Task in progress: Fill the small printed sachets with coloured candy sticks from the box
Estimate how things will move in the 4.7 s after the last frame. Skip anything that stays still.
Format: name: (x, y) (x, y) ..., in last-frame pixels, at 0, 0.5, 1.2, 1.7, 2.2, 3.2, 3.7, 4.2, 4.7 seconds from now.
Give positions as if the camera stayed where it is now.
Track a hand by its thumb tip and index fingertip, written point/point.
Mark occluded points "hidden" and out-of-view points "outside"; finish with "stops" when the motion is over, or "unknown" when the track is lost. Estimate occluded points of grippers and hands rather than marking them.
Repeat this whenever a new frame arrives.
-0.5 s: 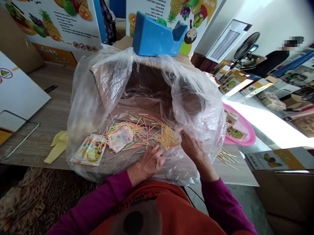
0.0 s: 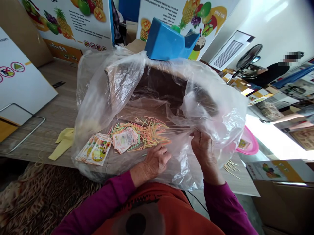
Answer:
clear plastic liner bag: (161, 117) (152, 117) (151, 121) (152, 122) (155, 123) (158, 119) (161, 123) stops
left hand: (164, 158)/(166, 161) (165, 163)/(166, 163) (165, 166)/(166, 168) (165, 166)/(166, 168) (164, 167)/(165, 168) (168, 165)/(169, 167) (122, 170)/(128, 171) (121, 172)/(127, 177) (104, 155)/(105, 157)
right hand: (196, 132)/(188, 135) (177, 142)/(171, 135) (166, 127)/(161, 126) (160, 116)/(160, 107) (164, 113)/(161, 113) (164, 112)/(161, 109) (139, 147)/(137, 148) (150, 149)/(150, 144) (160, 145)/(158, 147)

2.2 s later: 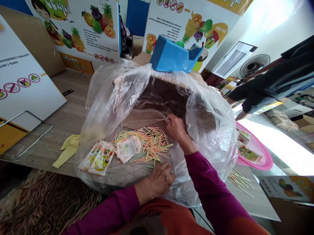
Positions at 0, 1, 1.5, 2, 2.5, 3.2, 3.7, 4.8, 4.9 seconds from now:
clear plastic liner bag: (159, 133) (162, 129) (167, 133) stops
small printed sachet: (129, 148) (129, 148) (129, 148) (129, 148) (129, 148) (129, 148) (129, 148) (136, 143) (136, 143)
bunch of coloured candy sticks: hidden hidden hidden hidden hidden (161, 139) (162, 141) (175, 129) (176, 128)
left hand: (168, 180)/(169, 181) (172, 178)/(173, 180) (124, 180)/(130, 183) (123, 183)/(129, 188) (107, 164)/(107, 166) (134, 146)/(133, 151) stops
right hand: (168, 121)/(165, 121) (168, 120)/(166, 117) (142, 157)/(140, 157) (154, 159)/(154, 153) (164, 155)/(162, 157) (162, 146)/(159, 141) (159, 141)/(159, 139) unknown

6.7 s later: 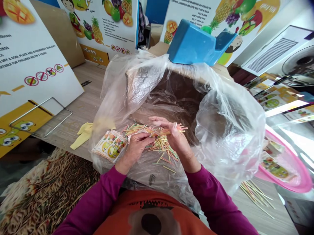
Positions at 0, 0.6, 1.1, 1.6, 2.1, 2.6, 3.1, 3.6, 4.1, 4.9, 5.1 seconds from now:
small printed sachet: (146, 136) (155, 135) (150, 134) (154, 137) (154, 141) (143, 157) (115, 143) (118, 148) stops
small printed sachet: hidden (129, 132) (129, 132) (129, 132) (129, 132) (129, 132) (136, 133) (152, 160) (150, 161) stops
bunch of coloured candy sticks: (172, 131) (170, 128) (157, 132) (158, 137) hidden hidden hidden hidden hidden hidden hidden
left hand: (156, 138)/(155, 138) (162, 137)/(159, 138) (157, 134)/(156, 134) (154, 133)/(156, 134) (158, 145)/(155, 142) (141, 155)/(140, 161) (119, 146)/(119, 134) (146, 158)/(149, 163) (147, 163)/(149, 169) (146, 165)/(148, 174) (146, 165)/(148, 172)
right hand: (171, 120)/(148, 127) (167, 118)/(152, 125) (160, 130)/(153, 123) (163, 138)/(159, 137) (162, 142)/(158, 143) (148, 155)/(147, 156) (142, 129)/(137, 131) (165, 154)/(162, 156) (167, 159)/(171, 149) (172, 150)/(171, 146) (174, 151)/(171, 148)

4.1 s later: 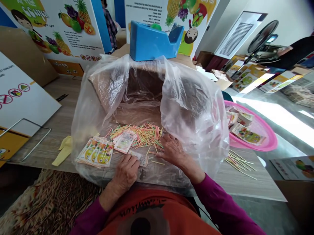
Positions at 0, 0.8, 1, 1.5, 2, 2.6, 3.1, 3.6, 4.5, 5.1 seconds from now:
small printed sachet: (138, 158) (138, 160) (138, 160) (137, 158) (136, 157) (138, 158) (136, 157) (136, 157) (122, 140) (132, 132)
bunch of coloured candy sticks: hidden (160, 135) (161, 136) (163, 137) (156, 139) (149, 119) (153, 119) (154, 120) (157, 120) (147, 126)
left hand: (135, 161)/(138, 166) (134, 163)/(138, 171) (134, 163)/(138, 170) (133, 160)/(137, 167) (131, 161)/(135, 166) (132, 161)/(137, 164) (131, 159)/(136, 160) (133, 159)/(136, 160) (129, 144)/(128, 145) (138, 136)/(135, 136)
right hand: (156, 153)/(158, 142) (159, 143)/(158, 140) (161, 144)/(159, 141) (164, 141)/(157, 135) (152, 139)/(152, 145) (142, 116)/(144, 123) (146, 112)/(142, 118) unknown

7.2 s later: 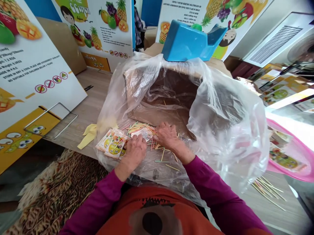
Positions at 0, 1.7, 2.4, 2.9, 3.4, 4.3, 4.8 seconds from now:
small printed sachet: (141, 135) (141, 135) (144, 137) (144, 138) (144, 137) (153, 134) (116, 141)
bunch of coloured candy sticks: (161, 136) hidden (165, 118) (162, 120) (167, 119) (159, 132) hidden
left hand: (141, 146)/(144, 143) (141, 141)/(143, 144) (139, 141)/(140, 146) (138, 140)/(139, 145) (143, 138)/(140, 142) (161, 138)/(159, 134) (122, 142)/(122, 142)

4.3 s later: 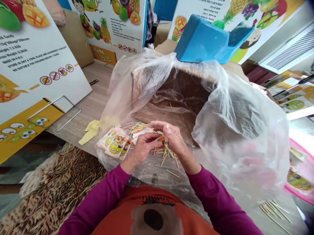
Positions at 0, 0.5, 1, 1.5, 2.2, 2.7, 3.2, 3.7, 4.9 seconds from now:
small printed sachet: (156, 138) (117, 139) (115, 143) stops
small printed sachet: (140, 134) (140, 134) (140, 134) (140, 134) (140, 134) (140, 134) (140, 134) (140, 134) (145, 140)
bunch of coloured candy sticks: hidden hidden hidden (167, 141) (165, 141) (175, 136) (178, 136) (175, 138) (182, 120)
left hand: (164, 143)/(163, 138) (123, 142)/(123, 141) (148, 143)/(146, 141) (144, 143)/(145, 147) (145, 143)/(146, 146) (144, 142)/(144, 146) (142, 144)/(143, 147) (140, 143)/(142, 147) (139, 140)/(139, 147)
right hand: (166, 123)/(151, 119) (169, 140)/(167, 131) unknown

